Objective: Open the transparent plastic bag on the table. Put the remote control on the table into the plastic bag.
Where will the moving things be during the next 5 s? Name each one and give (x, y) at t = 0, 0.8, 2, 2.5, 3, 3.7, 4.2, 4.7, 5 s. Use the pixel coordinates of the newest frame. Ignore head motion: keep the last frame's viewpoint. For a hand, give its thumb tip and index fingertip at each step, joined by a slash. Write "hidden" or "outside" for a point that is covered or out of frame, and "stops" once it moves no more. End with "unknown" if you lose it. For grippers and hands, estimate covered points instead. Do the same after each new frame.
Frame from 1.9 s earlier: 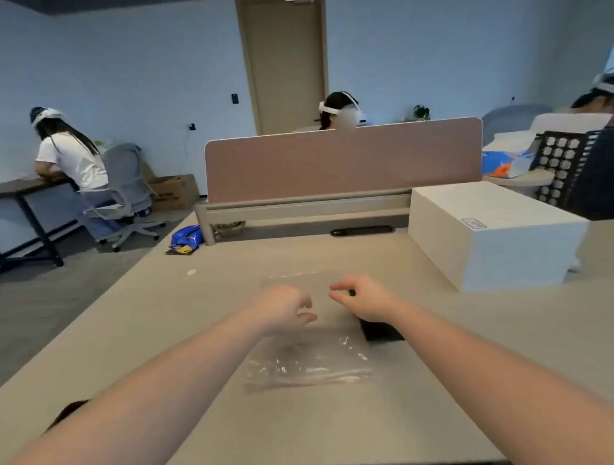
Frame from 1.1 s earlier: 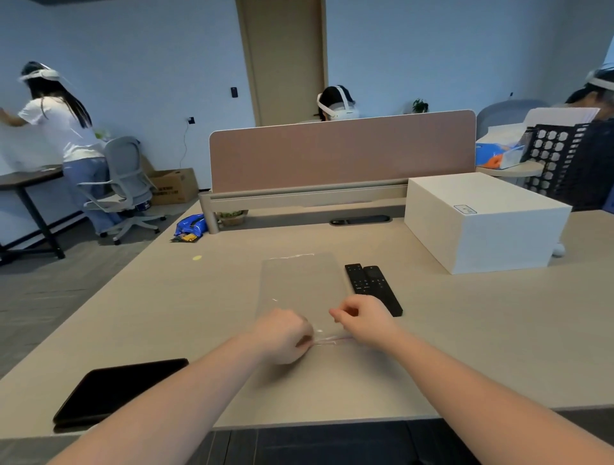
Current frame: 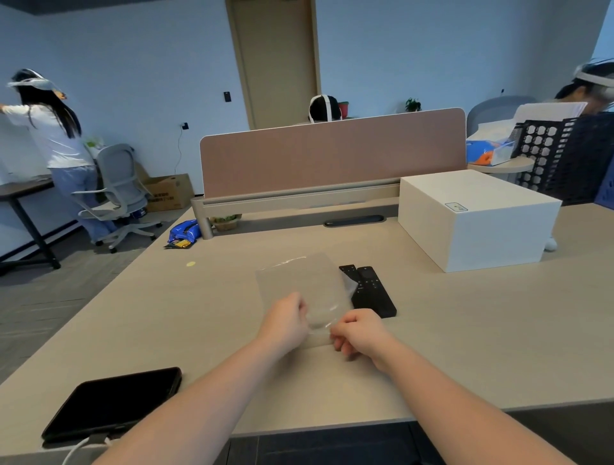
transparent zip plastic bag: (305, 292) (301, 287) (286, 305) (292, 290) (293, 289) (292, 279) (294, 277) (299, 284) (303, 286)
black remote control: (354, 286) (354, 286) (358, 284) (308, 276) (318, 297) (284, 283) (281, 279) stops
left hand: (303, 306)/(305, 310) (258, 278)/(278, 260) (267, 307)/(273, 308) (254, 280)/(265, 283) (293, 287)/(297, 288) (285, 297)/(292, 298) (286, 294)/(289, 295) (289, 297)/(294, 285) (289, 300)/(288, 306)
right hand: (333, 332)/(333, 340) (333, 327)/(334, 337) (362, 292)/(367, 302) (335, 279)/(336, 285) (321, 304)/(335, 314) (290, 310)/(295, 319) (306, 311)/(293, 310) (375, 301)/(388, 287) (388, 297)/(386, 288)

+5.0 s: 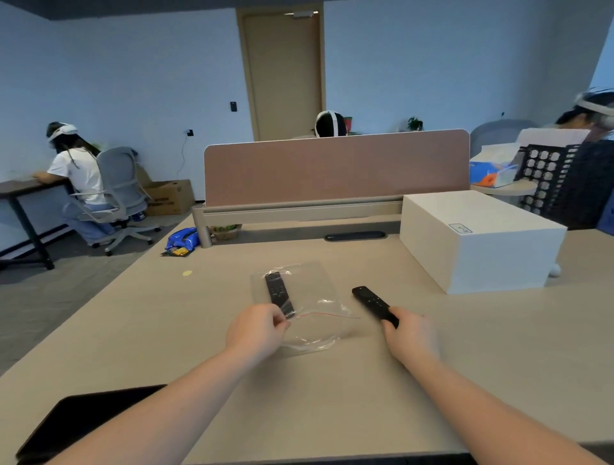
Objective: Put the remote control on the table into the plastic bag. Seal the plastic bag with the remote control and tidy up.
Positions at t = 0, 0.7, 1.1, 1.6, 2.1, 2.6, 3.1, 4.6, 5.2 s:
transparent zip plastic bag: (302, 305) (299, 304) (290, 305) (291, 295) stops
black remote control: (380, 308) (328, 329) (308, 310) (292, 293) stops
left hand: (287, 317)/(285, 323) (286, 298)/(289, 302) (286, 302)/(289, 307) (279, 307)/(283, 313) (277, 304)/(281, 310) (267, 341)/(272, 338) (264, 339)/(255, 346) (266, 333)/(263, 341) (260, 331)/(261, 339)
right hand: (389, 318)/(387, 308) (347, 337)/(340, 335) (314, 319)/(316, 310) (301, 316)/(299, 321) (305, 306)/(306, 303) (343, 318)/(342, 326) (292, 344)/(295, 331) (269, 334)/(272, 343) (273, 343)/(280, 344)

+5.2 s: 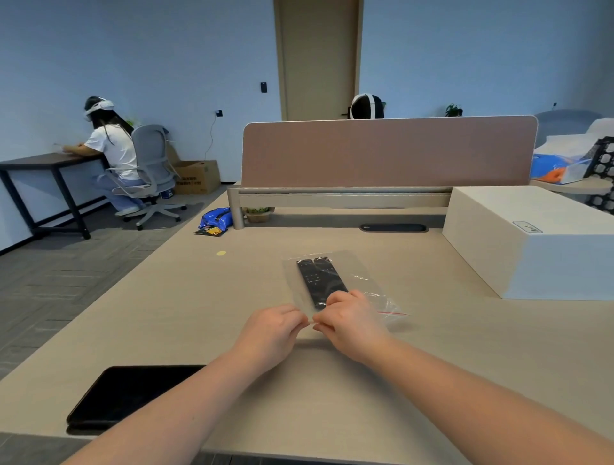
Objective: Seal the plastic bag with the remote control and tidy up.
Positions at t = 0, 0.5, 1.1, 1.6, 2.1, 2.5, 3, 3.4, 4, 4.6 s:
transparent zip plastic bag: (338, 290) (338, 289) (334, 290) (340, 292) (343, 302) (345, 304) (349, 291) (393, 278) (432, 260) (427, 263)
black remote control: (314, 283) (314, 283) (314, 283) (314, 283) (314, 283) (314, 283) (329, 279) (374, 264) (417, 249) (417, 249)
black remote control: (332, 279) (332, 279) (332, 279) (332, 279) (332, 279) (332, 279) (344, 277) (390, 264) (433, 249) (434, 249)
left hand: (303, 321)/(303, 328) (302, 325)/(301, 331) (304, 329)/(300, 337) (295, 335)/(290, 344) (316, 355)/(301, 339) (318, 310)/(307, 296) (337, 298)/(328, 288) (386, 283)/(376, 274) (423, 265)/(416, 261) (407, 270)/(398, 261)
right hand: (315, 334)/(321, 335) (321, 338)/(323, 340) (381, 328)/(391, 338) (428, 342)/(424, 337) (429, 337)/(402, 329) (412, 305)/(410, 291) (385, 301)/(379, 275) (436, 287)/(425, 266) (478, 280)/(466, 267) (477, 281)/(464, 270)

